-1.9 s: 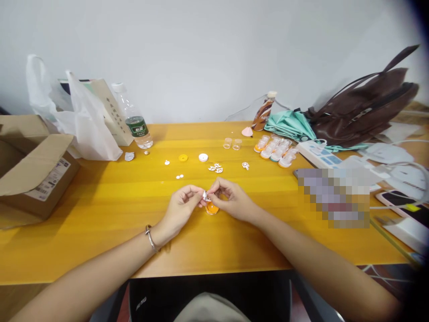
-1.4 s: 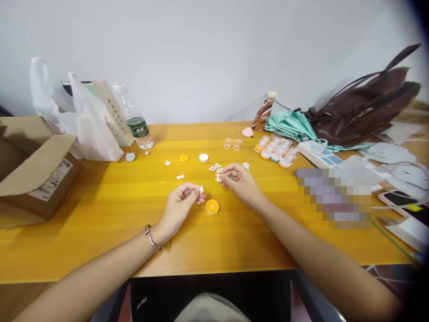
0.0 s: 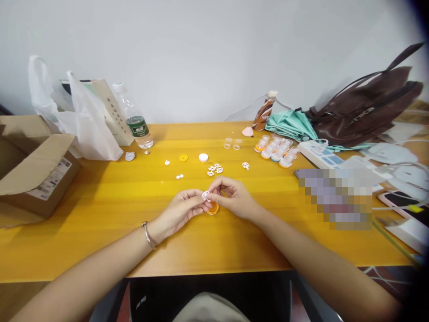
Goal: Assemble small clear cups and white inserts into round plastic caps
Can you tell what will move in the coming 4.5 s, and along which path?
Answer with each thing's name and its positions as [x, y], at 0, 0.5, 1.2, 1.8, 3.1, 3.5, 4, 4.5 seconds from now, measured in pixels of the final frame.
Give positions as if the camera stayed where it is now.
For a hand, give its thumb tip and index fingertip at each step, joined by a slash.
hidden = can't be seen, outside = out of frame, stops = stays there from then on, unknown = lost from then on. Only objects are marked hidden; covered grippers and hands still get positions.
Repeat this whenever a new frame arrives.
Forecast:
white plastic stem insert: [205, 194] [211, 184] [252, 168] stops
round orange plastic cap: [212, 207] [212, 207] [212, 208] [212, 208] [216, 153] [215, 152] [215, 158] [215, 158]
left hand: [207, 197]/[209, 199] [209, 200]/[210, 199] [214, 217]/[216, 205] [213, 215]/[214, 205] [215, 156]/[213, 150] [209, 153]/[211, 152] [208, 160]/[217, 159] [211, 208]/[213, 204]
right hand: [206, 195]/[209, 195] [215, 180]/[218, 180] [254, 165]/[261, 169] [215, 218]/[213, 201] [215, 214]/[216, 203] [216, 215]/[216, 204] [215, 214]/[216, 204] [213, 216]/[212, 199]

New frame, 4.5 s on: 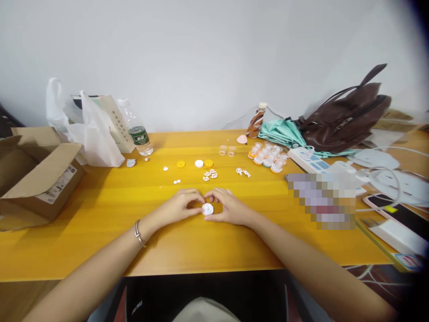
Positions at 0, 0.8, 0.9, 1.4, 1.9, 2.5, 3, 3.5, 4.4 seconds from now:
left hand: [205, 210]/[207, 206] [207, 208]/[207, 209] [207, 208]/[207, 209] [204, 209]/[206, 208] [176, 184]/[174, 188] [179, 185]/[180, 186] [195, 198]/[200, 196] [207, 208]/[209, 207] [203, 199]/[202, 199]

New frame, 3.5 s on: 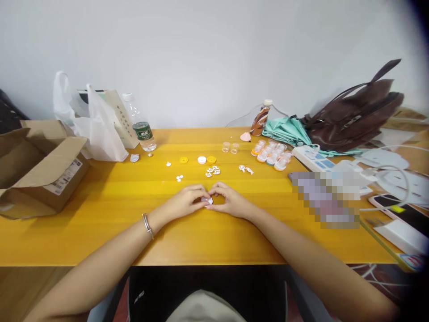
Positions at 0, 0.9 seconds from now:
left hand: [209, 203]/[212, 202] [205, 194]/[204, 195]

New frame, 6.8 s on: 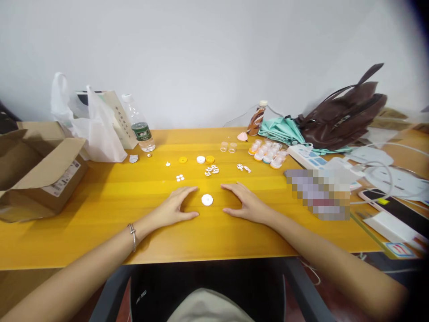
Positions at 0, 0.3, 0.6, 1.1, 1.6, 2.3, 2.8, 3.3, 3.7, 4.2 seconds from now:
left hand: [197, 214]/[199, 188] [203, 203]/[208, 193] [206, 201]/[209, 198] [209, 200]/[206, 198] [208, 200]/[205, 201] [195, 188]/[194, 189] [158, 180]/[157, 182] [161, 181]/[159, 183] [190, 191]/[191, 187] [208, 205]/[209, 193]
right hand: [225, 209]/[220, 187] [210, 209]/[204, 193] [209, 205]/[206, 196] [210, 205]/[207, 196] [210, 204]/[206, 196] [210, 204]/[206, 196] [211, 204]/[207, 196] [211, 204]/[208, 195] [211, 204]/[208, 195] [211, 206]/[206, 192]

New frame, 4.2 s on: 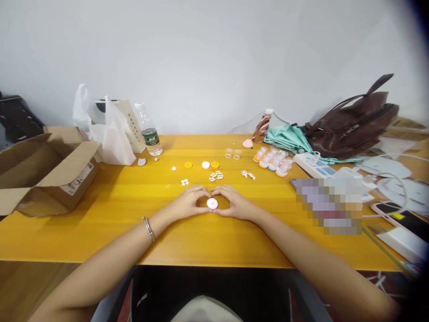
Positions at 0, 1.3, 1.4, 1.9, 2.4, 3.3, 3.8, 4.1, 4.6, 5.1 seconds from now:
round white plastic cap: [212, 204] [188, 164] stops
small white plastic disc: hidden [211, 205] [211, 205] [211, 205] [212, 206] [212, 207] [189, 193] [177, 185] [158, 174] [158, 174]
small white plastic gear: [174, 168] [174, 167] [174, 167] [163, 174] stops
clear cup with pale cap: [284, 169] [284, 169] [284, 169] [284, 169] [284, 169] [284, 168] [242, 180] [221, 201] [218, 202] [211, 202]
left hand: [212, 211]/[213, 199] [182, 160]/[181, 160] [178, 164]/[178, 165] [166, 169]/[166, 168] [217, 208]/[221, 203] [213, 208]/[213, 208] [161, 168]/[159, 168] [158, 173]/[157, 174] [160, 169]/[158, 168] [215, 209]/[218, 198]

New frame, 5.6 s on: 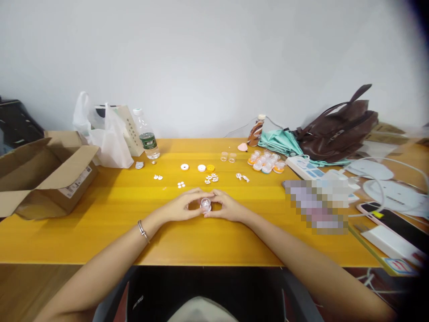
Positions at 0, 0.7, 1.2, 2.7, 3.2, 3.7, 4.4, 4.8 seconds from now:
left hand: [205, 209]/[215, 197] [207, 206]/[216, 198] [205, 204]/[213, 196] [204, 217]/[205, 202] [206, 215]/[202, 207] stops
right hand: [206, 216]/[202, 206] [205, 212]/[205, 204] [205, 211]/[206, 207] [205, 216]/[205, 206] [198, 212]/[205, 199] [200, 210]/[202, 200] [199, 210]/[203, 196] [199, 211]/[202, 196]

